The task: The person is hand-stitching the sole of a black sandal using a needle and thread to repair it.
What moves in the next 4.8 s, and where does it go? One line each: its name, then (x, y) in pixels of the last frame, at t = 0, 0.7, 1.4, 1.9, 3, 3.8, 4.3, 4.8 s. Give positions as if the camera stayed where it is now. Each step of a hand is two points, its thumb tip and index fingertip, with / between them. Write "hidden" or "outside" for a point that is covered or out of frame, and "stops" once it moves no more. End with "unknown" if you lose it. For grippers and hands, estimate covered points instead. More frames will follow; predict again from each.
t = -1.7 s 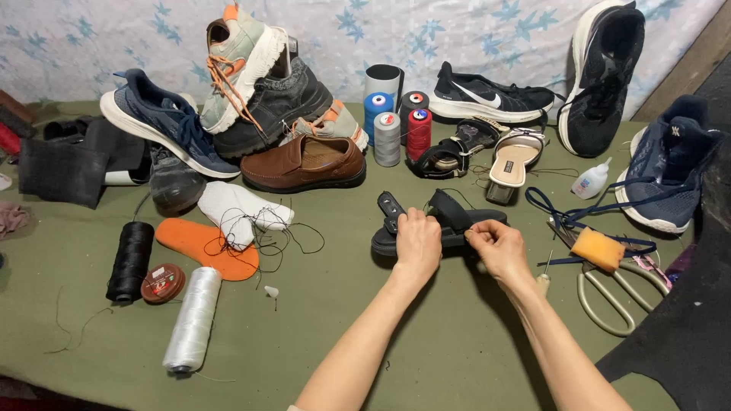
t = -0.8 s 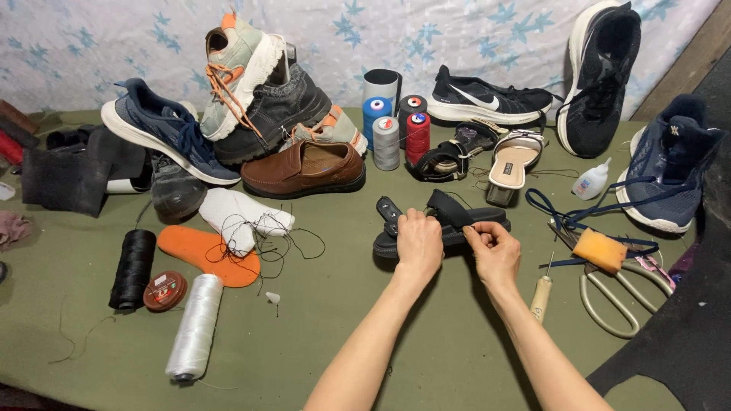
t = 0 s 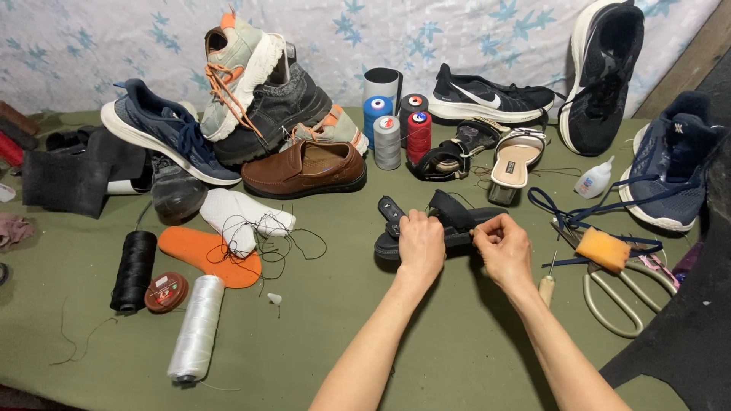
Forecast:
black slide sandal: (445, 226) (444, 230) (446, 234) (445, 235) (444, 230) (406, 239) (407, 240) (403, 233)
needle with black thread: (474, 245) (472, 251) (477, 256) (471, 271) (466, 255) (437, 269) (444, 270) (428, 314)
left hand: (431, 236)/(430, 235) (431, 239)/(430, 237) (429, 242)/(430, 238) (428, 242)/(428, 238) (426, 242)/(426, 235) (386, 254)/(389, 242) (385, 245)/(391, 245) (388, 256)/(380, 223)
right hand: (479, 236)/(480, 235) (478, 250)/(482, 232) (488, 259)/(483, 252) (471, 254)/(470, 267) (476, 242)/(471, 241) (463, 267)/(447, 261) (472, 280)/(455, 271) (467, 359)/(453, 365)

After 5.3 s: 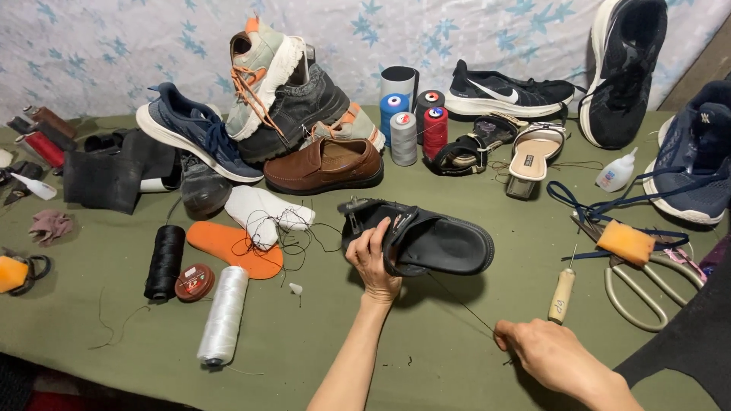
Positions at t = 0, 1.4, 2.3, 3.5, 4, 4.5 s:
needle with black thread: (471, 311) (457, 326) (469, 322) (467, 318) (469, 319) (478, 328)
left hand: (396, 255)/(389, 222) (401, 245)/(404, 225) (406, 250)/(404, 237) stops
right hand: (525, 343)/(511, 351) (450, 267)/(440, 270) (463, 240)/(461, 238) (468, 254)/(468, 252) (475, 271)/(477, 271) (471, 270)/(473, 273)

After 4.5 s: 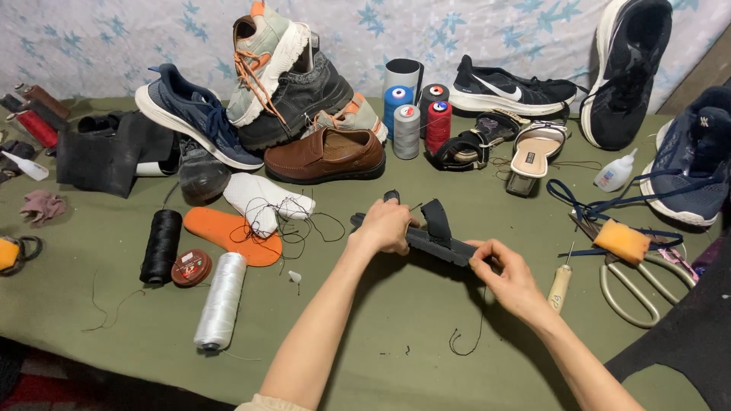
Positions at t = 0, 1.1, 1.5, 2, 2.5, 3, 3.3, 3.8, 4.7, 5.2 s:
black slide sandal: (423, 237) (424, 225) (442, 227) (420, 232) (422, 231) (424, 232) (426, 232) (482, 257) (490, 274) (490, 271)
wooden-handled awl: (561, 281) (561, 281) (561, 281) (561, 281) (561, 281) (561, 281) (562, 279) (536, 253) (505, 251) (504, 249)
needle with black thread: (477, 320) (455, 344) (420, 291) (387, 240) (404, 312) (412, 320) (412, 320) hidden hidden hidden
left hand: (405, 252)/(407, 233) (453, 250)/(437, 258) (425, 238)/(424, 241) (382, 237)/(383, 240) (371, 239)/(388, 236) (410, 262)/(392, 239) (413, 265)/(395, 235) (450, 285)/(452, 269) (455, 286)/(463, 281) (456, 293)/(465, 285)
right hand: (472, 263)/(474, 266) (454, 272)/(454, 277) (423, 289)/(423, 285) (407, 276)/(405, 263) (408, 270)/(407, 246) (434, 276)/(425, 268) (541, 281)/(573, 267) (520, 257)/(515, 232) (501, 263)/(500, 249) (500, 260)/(498, 247)

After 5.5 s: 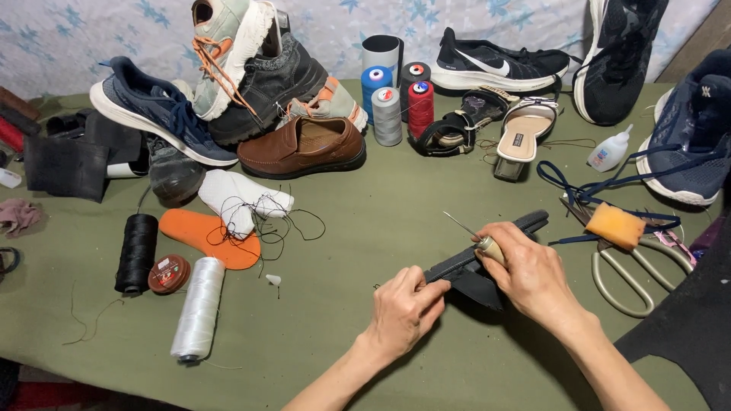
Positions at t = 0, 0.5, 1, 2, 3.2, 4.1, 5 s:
black slide sandal: (471, 267) (470, 266) (471, 265) (471, 266) (470, 271) (469, 266) (455, 250)
wooden-handled awl: (483, 243) (482, 241) (480, 239) (483, 241) (483, 245) (481, 242) (472, 215)
left hand: (439, 291)/(444, 285) (449, 275)/(448, 271) (440, 274)/(438, 273) (443, 282)/(447, 279) (434, 288)/(439, 280) (428, 298)/(445, 282) (424, 272)/(431, 260)
right hand: (481, 254)/(479, 240) (480, 252)/(480, 241) (479, 251)/(481, 240) (481, 253)/(483, 243) (484, 257)/(483, 244) (482, 255)/(481, 243) (463, 226)/(464, 211)

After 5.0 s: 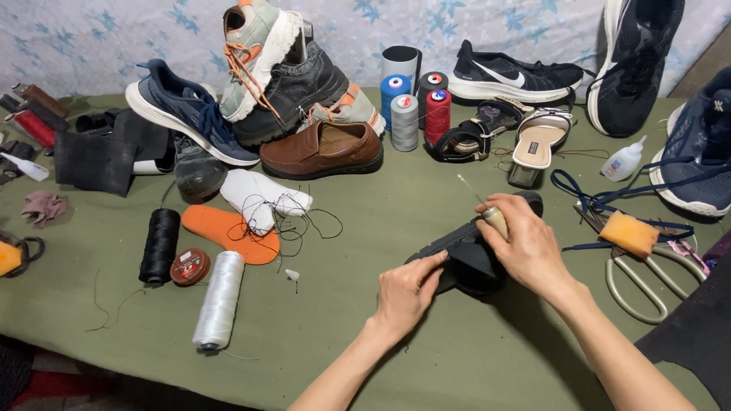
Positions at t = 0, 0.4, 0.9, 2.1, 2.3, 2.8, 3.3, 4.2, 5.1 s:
black slide sandal: (472, 248) (460, 239) (460, 238) (460, 237) (459, 236) (460, 234) (457, 234) (452, 231) (460, 233)
wooden-handled awl: (490, 213) (475, 252) (461, 237) (462, 227) (460, 228) (459, 231) (448, 227) (450, 233) (456, 251)
left hand: (440, 268)/(448, 257) (421, 252)/(423, 234) (421, 249)/(424, 237) (425, 248)/(429, 238) stops
right hand: (480, 225)/(481, 211) (482, 277)/(470, 246) (465, 262)/(460, 250) (468, 246)/(464, 241) (465, 248)/(462, 243) (465, 247)/(467, 247) (460, 237)/(464, 245) (455, 244)/(469, 254) (456, 248)/(453, 265)

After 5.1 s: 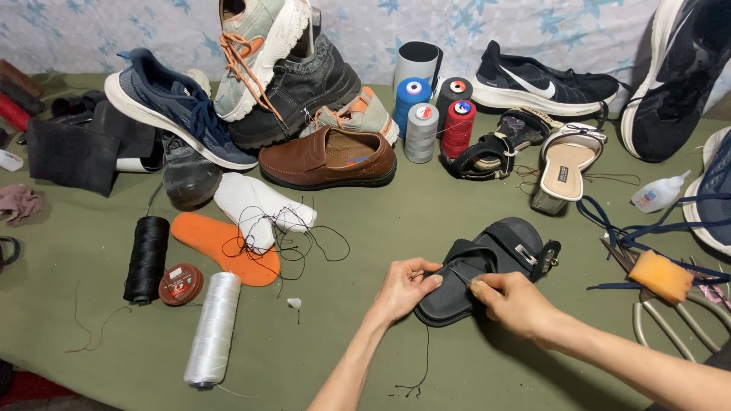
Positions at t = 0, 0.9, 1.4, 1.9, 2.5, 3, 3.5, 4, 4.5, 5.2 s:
black slide sandal: (480, 268) (479, 266) (477, 267) (482, 271) (525, 297) (515, 291) (522, 291) (505, 273) (491, 273) (487, 261)
wooden-handled awl: (473, 287) (473, 285) (472, 285) (472, 289) (520, 351) (525, 345) (507, 340) (490, 305) (476, 284) (476, 281)
needle with black thread: (427, 361) (427, 361) (427, 361) (427, 361) (480, 312) (446, 265) (385, 242) stops
left hand: (439, 278)/(442, 274) (439, 279)/(442, 275) (440, 280)/(442, 276) (442, 283)/(444, 277) (474, 347)/(490, 337) (422, 270)/(442, 258) (504, 345)/(478, 278) (473, 302)/(456, 250) (452, 273)/(450, 270) (447, 269)/(448, 265)
right hand: (473, 284)/(470, 302) (473, 291)/(473, 276) (494, 304)/(474, 271) (471, 302)/(474, 272) (519, 366)/(530, 354) (522, 358)/(519, 348) (505, 353)/(501, 342) (489, 318)/(496, 330) (477, 294)/(494, 296) (473, 287)/(491, 291)

